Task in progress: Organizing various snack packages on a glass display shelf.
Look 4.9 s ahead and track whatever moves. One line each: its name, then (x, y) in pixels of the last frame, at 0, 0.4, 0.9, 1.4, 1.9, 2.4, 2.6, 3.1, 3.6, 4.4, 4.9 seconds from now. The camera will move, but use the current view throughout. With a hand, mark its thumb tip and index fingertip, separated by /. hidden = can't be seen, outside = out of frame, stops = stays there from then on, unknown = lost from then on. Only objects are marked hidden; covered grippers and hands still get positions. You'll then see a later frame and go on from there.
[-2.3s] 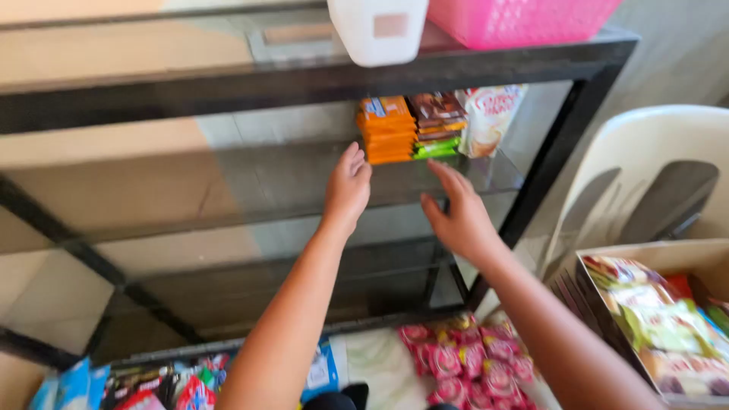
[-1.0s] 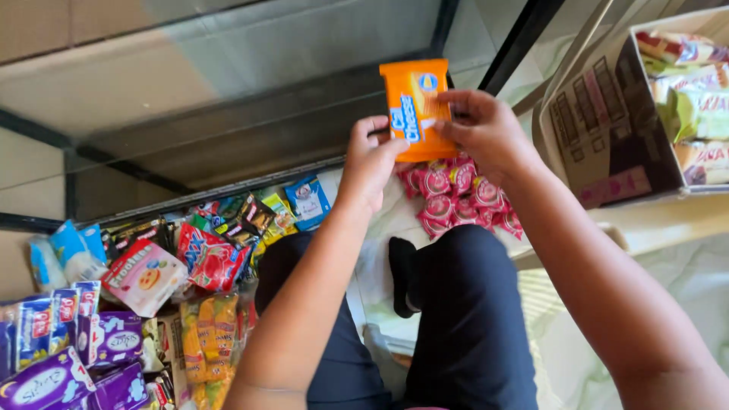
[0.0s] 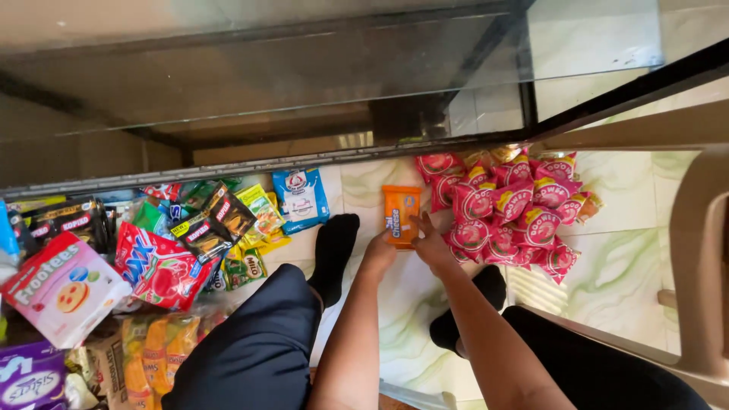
orange Cal Cheese wafer pack: (401, 215) (408, 272) (408, 272) (408, 272) hidden hidden hidden hidden hidden hidden hidden
orange Cal Cheese wafer pack: hidden hidden hidden hidden (451, 201) (401, 198) (400, 189) (424, 257) stops
left hand: (391, 247)/(396, 225) (434, 154)/(440, 130) outside outside (442, 231)/(421, 207) (394, 220)/(386, 201) (390, 217)/(384, 200) (434, 91)/(433, 77) outside (585, 20)/outside (409, 212)/(410, 220)
right hand: (416, 239)/(413, 214) (461, 159)/(457, 139) outside outside (499, 217)/(490, 203) (418, 211)/(417, 206) (415, 214)/(418, 201) (487, 112)/(485, 87) outside outside/(727, 57) (452, 211)/(449, 224)

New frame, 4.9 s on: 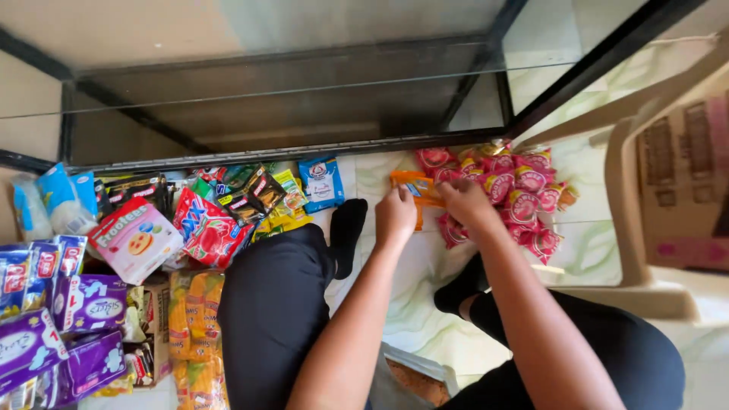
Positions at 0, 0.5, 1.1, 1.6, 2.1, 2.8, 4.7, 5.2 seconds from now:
orange Cal Cheese wafer pack: (417, 189) (408, 177) (422, 217) (422, 217) (422, 217) (422, 217) hidden hidden
orange Cal Cheese wafer pack: hidden hidden outside outside outside (424, 167) (404, 201) hidden
orange Cheese Choco pack: hidden hidden hidden hidden hidden hidden outside (446, 41)
left hand: (405, 186)/(406, 194) (399, 204)/(396, 183) (452, 15)/outside outside outside (416, 192)/(397, 168) unknown
right hand: (437, 183)/(437, 196) (419, 192)/(423, 188) outside outside outside (451, 172)/(458, 157) outside (483, 93)/(487, 73)

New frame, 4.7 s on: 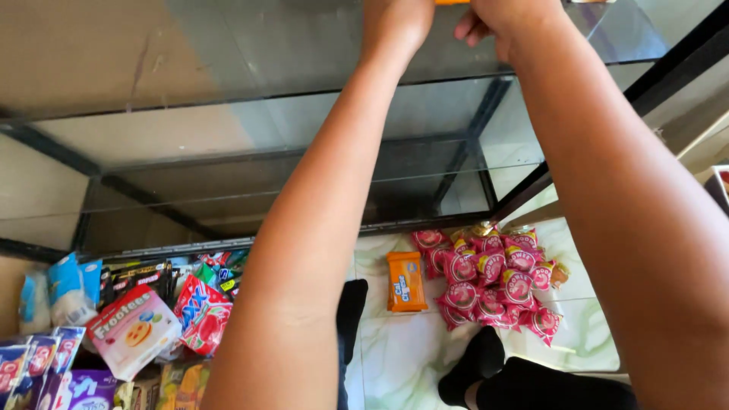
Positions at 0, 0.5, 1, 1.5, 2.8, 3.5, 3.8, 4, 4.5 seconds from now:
orange Cheese Choco pack: (450, 2) (428, 176) (410, 259) (403, 250) (394, 267) (394, 267) (394, 267) hidden hidden
orange Cheese Choco pack: hidden hidden hidden hidden hidden (416, 247) (405, 256) (401, 240) (385, 225)
right hand: outside/(458, 4) (468, 199)/(470, 182) (432, 264)/(430, 252) (415, 252)/(416, 245) (412, 12)/(421, 15) (450, 260)/(453, 240) (424, 270)/(426, 256) (419, 264)/(420, 249) (434, 224)/(433, 212)

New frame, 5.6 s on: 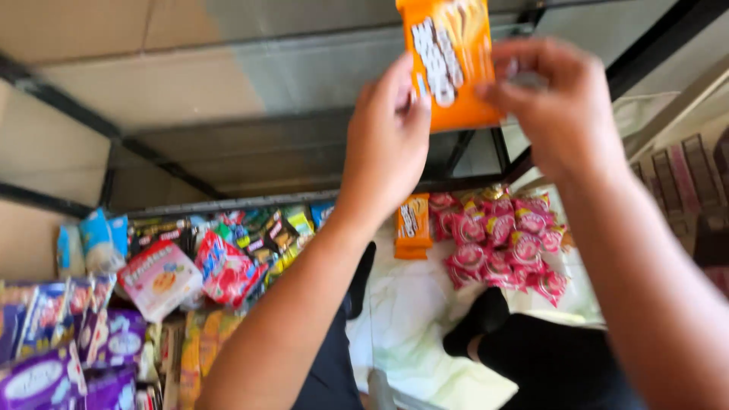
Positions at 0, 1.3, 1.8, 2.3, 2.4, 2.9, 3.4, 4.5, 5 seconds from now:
orange Cheese Choco pack: (451, 60) hidden (430, 203) stops
brown chocolate wafer pack: hidden hidden hidden outside outside (445, 252) (431, 235) (448, 251) (448, 251)
left hand: (422, 94)/(412, 56) (444, 170)/(439, 160) outside outside (506, 33)/outside (433, 263)/(432, 258) (425, 256)/(422, 249) unknown
right hand: (487, 82)/(497, 52) (480, 167)/(482, 154) unknown

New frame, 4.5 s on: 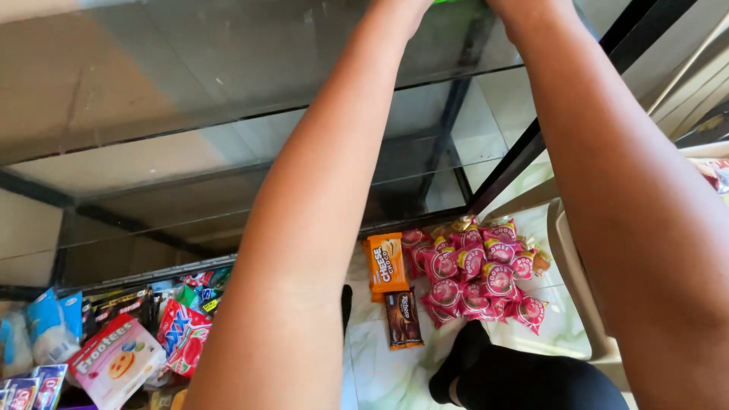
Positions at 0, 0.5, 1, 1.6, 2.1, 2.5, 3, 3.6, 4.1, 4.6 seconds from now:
brown chocolate wafer pack: hidden (424, 180) (405, 286) (401, 315) (401, 315) (401, 315) (401, 315) hidden hidden hidden
brown chocolate wafer pack: hidden hidden hidden hidden hidden hidden (417, 265) (400, 280) (394, 315) (394, 315)
right hand: (518, 21)/(520, 24) (455, 199)/(462, 194) (418, 297)/(423, 293) (422, 264)/(422, 262) outside/(553, 13) (549, 32)/(544, 50) (448, 264)/(447, 258) (414, 295)/(419, 288) (504, 146)/(489, 139) unknown

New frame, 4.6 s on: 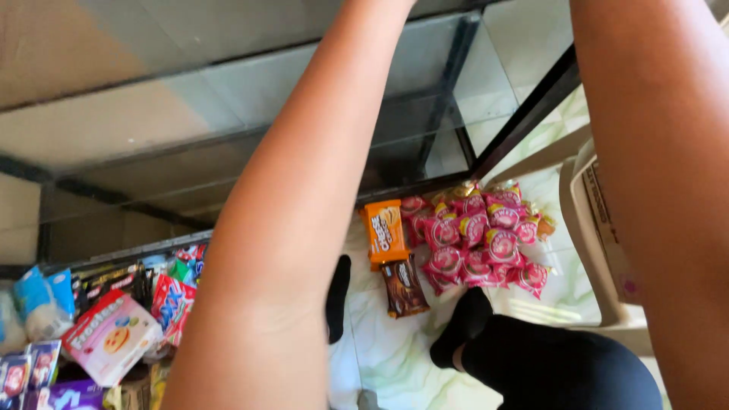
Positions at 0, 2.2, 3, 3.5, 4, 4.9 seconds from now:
green Wafello wafer pack: hidden (451, 27) (404, 269) (391, 279) (391, 279) hidden
left hand: outside (423, 13)/(407, 45) (398, 287)/(398, 279) outside unknown

